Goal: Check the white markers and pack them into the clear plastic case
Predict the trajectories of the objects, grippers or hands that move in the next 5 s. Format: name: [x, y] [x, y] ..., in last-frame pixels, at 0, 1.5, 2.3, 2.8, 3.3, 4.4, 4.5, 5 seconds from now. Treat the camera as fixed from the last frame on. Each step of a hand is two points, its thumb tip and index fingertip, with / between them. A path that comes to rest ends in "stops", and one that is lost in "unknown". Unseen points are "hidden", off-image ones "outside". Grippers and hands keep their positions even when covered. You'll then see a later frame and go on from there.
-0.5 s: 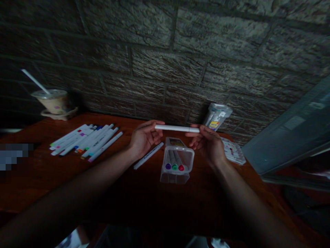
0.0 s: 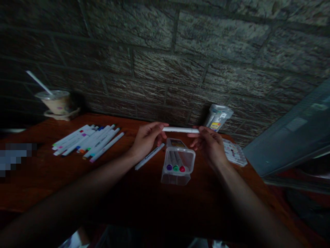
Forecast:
left hand: [165, 125]/[170, 126] [169, 129]/[168, 127] [161, 124]/[166, 123] [160, 123]/[166, 123] [164, 124]/[167, 124] [170, 131]/[169, 129] [170, 131]/[169, 130] [167, 128]/[169, 126]
right hand: [198, 127]/[193, 129] [192, 131]/[192, 131] [199, 128]/[193, 128] [201, 127]/[193, 127] [200, 126]/[195, 131] [190, 133]/[192, 133] [191, 132]/[192, 132] [196, 129]/[194, 131]

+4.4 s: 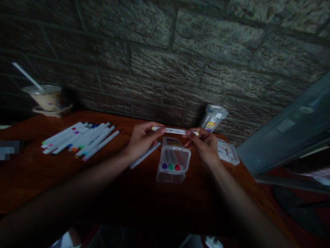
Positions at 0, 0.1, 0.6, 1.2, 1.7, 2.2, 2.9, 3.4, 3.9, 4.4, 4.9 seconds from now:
white marker with yellow ends: [175, 131] [175, 131] [176, 129] [176, 127] [175, 127] [175, 127] [174, 127] [174, 128] [174, 130] [169, 126] [170, 129]
left hand: [167, 130]/[165, 128] [167, 130]/[166, 129] [163, 127]/[166, 124] [157, 123]/[163, 122] [157, 122]/[163, 121] [158, 123]/[162, 122] [160, 125]/[161, 121] [165, 127]/[162, 119] [168, 133]/[167, 123] [165, 125]/[160, 125] [164, 124]/[161, 123]
right hand: [186, 132]/[188, 132] [187, 131]/[188, 131] [191, 128]/[190, 131] [197, 127]/[189, 127] [198, 127]/[189, 128] [197, 127]/[192, 127] [188, 131]/[188, 128] [183, 136]/[186, 131] [183, 136]/[183, 132] [184, 134]/[180, 130] [185, 134]/[182, 134]

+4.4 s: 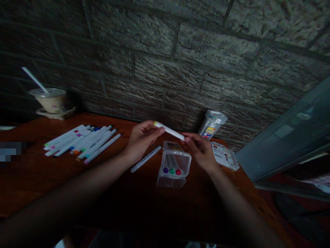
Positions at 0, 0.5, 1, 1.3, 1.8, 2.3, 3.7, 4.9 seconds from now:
white marker with yellow ends: [170, 131] [171, 134] [175, 133] [178, 131] [178, 103] [170, 106] [178, 111] [180, 128]
left hand: [166, 130]/[162, 130] [165, 129]/[162, 127] [169, 136]/[168, 128] [177, 135]/[174, 127] [185, 98]/[172, 96] [179, 108]/[174, 99] [183, 118]/[184, 104] [180, 129]/[180, 134]
right hand: [184, 138]/[181, 134] [186, 139]/[183, 139] [186, 138]/[184, 135] [188, 137]/[185, 133] [184, 115]/[182, 110] [173, 117]/[167, 118] [183, 114]/[180, 106] [182, 129]/[177, 127]

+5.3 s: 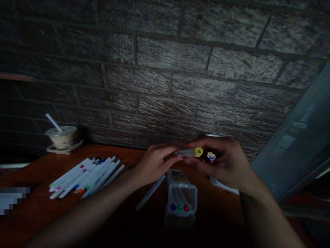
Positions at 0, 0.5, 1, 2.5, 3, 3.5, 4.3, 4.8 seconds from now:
white marker with yellow ends: [188, 152] [185, 162] [185, 161] hidden [222, 220] [200, 221] [192, 209] [187, 199]
left hand: [182, 158]/[184, 155] [180, 157]/[186, 155] [180, 157]/[186, 157] [184, 160]/[186, 161] [188, 173]/[184, 177] [190, 180]/[187, 186] stops
right hand: [185, 161]/[184, 153] [187, 166]/[181, 159] [188, 165]/[183, 160] unknown

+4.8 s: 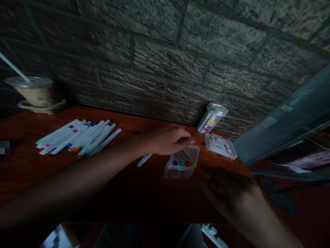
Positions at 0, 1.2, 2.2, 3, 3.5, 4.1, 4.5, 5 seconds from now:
white marker with turquoise ends: hidden hidden [105, 138] [195, 118] [182, 124] [178, 125] stops
right hand: [206, 179]/[199, 173] [205, 118]/[200, 121] [188, 131]/[186, 136] [217, 115]/[204, 113] [199, 123]/[194, 122] [191, 129]/[191, 122] [195, 126]/[193, 122] [192, 128]/[192, 124]

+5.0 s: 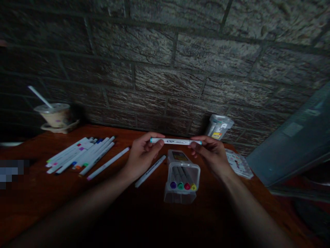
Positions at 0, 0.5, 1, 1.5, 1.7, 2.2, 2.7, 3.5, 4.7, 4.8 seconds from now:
left hand: [164, 142]/[164, 139] [165, 142]/[165, 142] [168, 146]/[167, 143] [168, 144]/[166, 141] [166, 141]/[165, 139] [159, 136]/[163, 135] [156, 134]/[162, 135] [165, 141]/[165, 137] stops
right hand: [191, 145]/[190, 140] [190, 143]/[191, 143] [188, 144]/[190, 144] [187, 146]/[189, 143] [188, 144]/[188, 143] [194, 139]/[191, 138] [198, 137]/[192, 137] [193, 140]/[192, 138] stops

